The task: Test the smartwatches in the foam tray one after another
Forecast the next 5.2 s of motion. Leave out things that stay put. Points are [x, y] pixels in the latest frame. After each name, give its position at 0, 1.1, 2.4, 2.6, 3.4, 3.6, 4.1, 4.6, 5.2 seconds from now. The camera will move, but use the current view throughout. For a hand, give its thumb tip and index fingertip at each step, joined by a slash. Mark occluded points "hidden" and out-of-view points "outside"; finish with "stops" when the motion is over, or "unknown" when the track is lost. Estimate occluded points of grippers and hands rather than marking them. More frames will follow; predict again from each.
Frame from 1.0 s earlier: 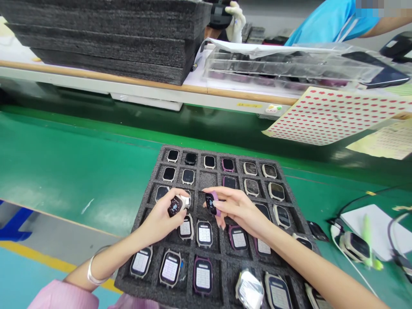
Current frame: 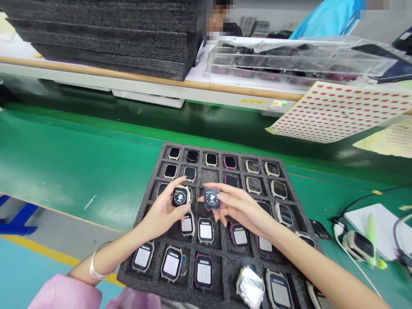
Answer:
silver smartwatch: [181, 197] [185, 201] [182, 205] [173, 208] [158, 222] stops
purple smartwatch: hidden hidden [235, 203] [238, 205] [239, 185] [239, 185] [233, 191] [225, 190] [230, 191]
silver smartwatch: [162, 190] [162, 190] [162, 190] [162, 190] [165, 187] [170, 182] [190, 175] [193, 183] [193, 184]
left hand: [189, 203]/[187, 178] [185, 205]/[192, 184] [188, 204]/[191, 189] [179, 220]/[182, 191] [170, 189]/[166, 187] [176, 184]/[174, 183] [200, 179]/[203, 167] [200, 187]/[203, 170] [199, 189]/[204, 173]
right hand: [217, 195]/[205, 185] [209, 210]/[204, 182] [232, 203]/[229, 198] [229, 206]/[233, 206] [243, 185]/[231, 168] [243, 184]/[230, 168] [239, 188]/[225, 175] [227, 190]/[218, 177] [231, 191]/[221, 178]

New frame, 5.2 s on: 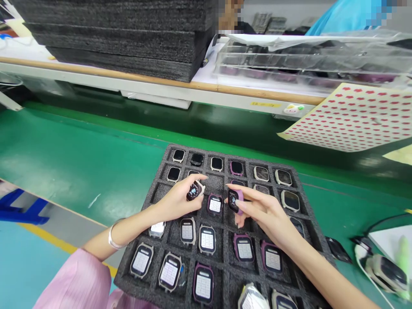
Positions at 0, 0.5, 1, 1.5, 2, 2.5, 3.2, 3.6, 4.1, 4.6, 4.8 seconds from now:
purple smartwatch: [235, 200] [236, 200] [236, 199] [239, 200] [233, 199] [236, 204] [237, 215] [242, 222] stops
silver smartwatch: [195, 191] [194, 189] [193, 188] [191, 188] [201, 192] [203, 193] [199, 189] [197, 191] [188, 194] [207, 188] [212, 184]
silver smartwatch: hidden hidden hidden hidden hidden hidden hidden [272, 228] [281, 233] [285, 198] [272, 192]
left hand: [201, 196]/[208, 179] [200, 195]/[206, 175] [200, 195]/[207, 179] [197, 193]/[203, 177] [203, 195]/[209, 181] [204, 197]/[210, 183] [203, 198]/[205, 181] [203, 197]/[204, 181] [198, 199]/[200, 186] [215, 195]/[217, 174] [220, 190]/[220, 171]
right hand: [236, 201]/[226, 185] [236, 201]/[227, 184] [237, 201]/[227, 184] [240, 201]/[230, 183] [237, 198]/[226, 184] [235, 202]/[226, 183] [237, 225]/[229, 202] [269, 224]/[263, 218] [269, 230]/[273, 229] [286, 194]/[271, 176] [280, 194]/[264, 172]

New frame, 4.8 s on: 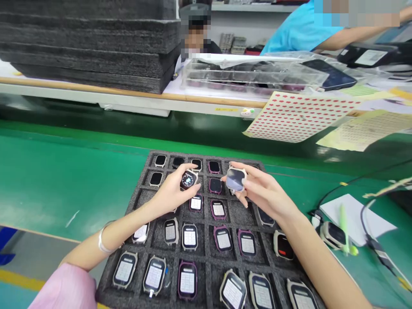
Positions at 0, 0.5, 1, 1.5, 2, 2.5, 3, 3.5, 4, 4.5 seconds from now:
silver smartwatch: [189, 179] [185, 186] [187, 191] [187, 192] [187, 191] [185, 190] [185, 188] [194, 191] stops
silver smartwatch: [236, 179] [221, 195] [219, 193] [221, 194] [219, 193] [220, 193] [218, 193] [219, 193] [220, 196] [219, 197]
left hand: [197, 185]/[196, 168] [192, 192]/[195, 179] [193, 197]/[198, 185] [193, 197]/[199, 185] [194, 197]/[198, 183] [192, 195]/[197, 183] [194, 195]/[196, 181] [194, 194]/[201, 180] stops
right hand: [241, 179]/[230, 164] [227, 196]/[214, 178] [222, 194]/[212, 179] [223, 196]/[212, 181] [221, 195]/[211, 180] [220, 194]/[211, 180] [222, 195]/[212, 178] [220, 191]/[211, 177] [217, 194]/[211, 179] [218, 207]/[213, 184]

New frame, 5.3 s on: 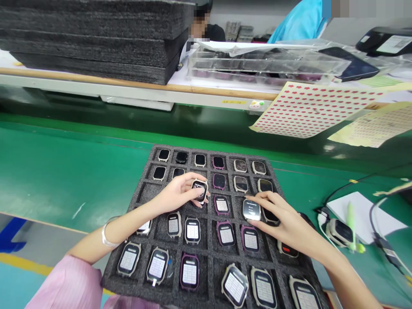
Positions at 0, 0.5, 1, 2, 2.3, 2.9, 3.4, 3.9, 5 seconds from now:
silver smartwatch: [199, 191] [200, 192] [202, 198] [199, 183] [198, 188] [197, 187] [197, 189] [195, 186] [207, 189]
silver smartwatch: [271, 215] [274, 217] [281, 195] [242, 183] [241, 185] [240, 186] [239, 188] [240, 190] [235, 189]
left hand: [206, 189]/[208, 181] [208, 197]/[206, 183] [212, 200]/[208, 186] [207, 189]/[210, 176] [203, 194]/[211, 183] [203, 194]/[210, 181] [202, 194]/[210, 183] [201, 192]/[207, 181] [208, 192]/[214, 178]
right hand: [252, 218]/[246, 197] [269, 214]/[270, 208] [278, 190]/[268, 185] [248, 183]/[231, 168] [244, 187]/[230, 171] [241, 188]/[228, 172] [239, 189]/[226, 175] [240, 191]/[227, 175] [235, 188]/[225, 171]

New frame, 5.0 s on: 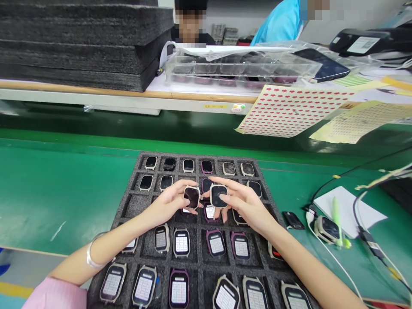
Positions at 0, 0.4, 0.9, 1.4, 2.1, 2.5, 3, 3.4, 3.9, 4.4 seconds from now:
silver smartwatch: [191, 197] [186, 195] [184, 198] [183, 200] [182, 198] [183, 198] [182, 197] [179, 195] [187, 191] [191, 196]
left hand: [193, 201]/[199, 185] [195, 203]/[196, 184] [191, 206]/[197, 189] [190, 207]/[198, 192] [189, 204]/[197, 188] [191, 204]/[197, 185] [189, 203]/[196, 188] [186, 199]/[193, 186] [191, 200]/[193, 178] [192, 201]/[198, 184]
right hand: [219, 194]/[210, 176] [219, 196]/[209, 174] [220, 203]/[208, 184] [220, 204]/[208, 187] [221, 205]/[209, 188] [220, 203]/[208, 185] [220, 203]/[208, 187] [222, 202]/[209, 186] [221, 197]/[209, 179] [218, 198]/[208, 179]

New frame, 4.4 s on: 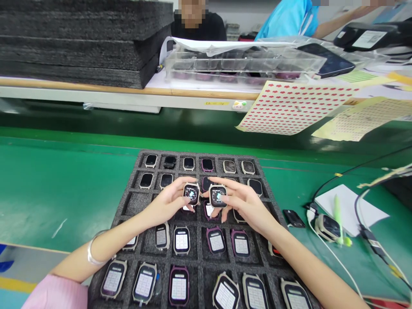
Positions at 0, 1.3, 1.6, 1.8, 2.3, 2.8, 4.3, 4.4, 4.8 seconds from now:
silver smartwatch: [191, 194] [191, 197] [190, 197] [189, 198] [188, 196] [189, 205] [186, 197] stops
silver smartwatch: [218, 196] [266, 213] [263, 214] [262, 215] [272, 226] [272, 226] hidden hidden hidden
silver smartwatch: [255, 186] [255, 186] [255, 186] [255, 186] [254, 188] [269, 200] [218, 191] stops
left hand: [192, 199]/[199, 182] [198, 199]/[198, 188] [199, 198]/[198, 187] [199, 198]/[198, 188] [198, 199]/[196, 186] [199, 211]/[198, 195] [192, 201]/[198, 189] stops
right hand: [218, 195]/[209, 177] [265, 216]/[262, 197] [263, 218]/[259, 199] [265, 218]/[260, 199] [249, 181]/[249, 179] [263, 201]/[261, 197] [221, 190]/[209, 178] [221, 191]/[209, 180] [220, 193]/[209, 181]

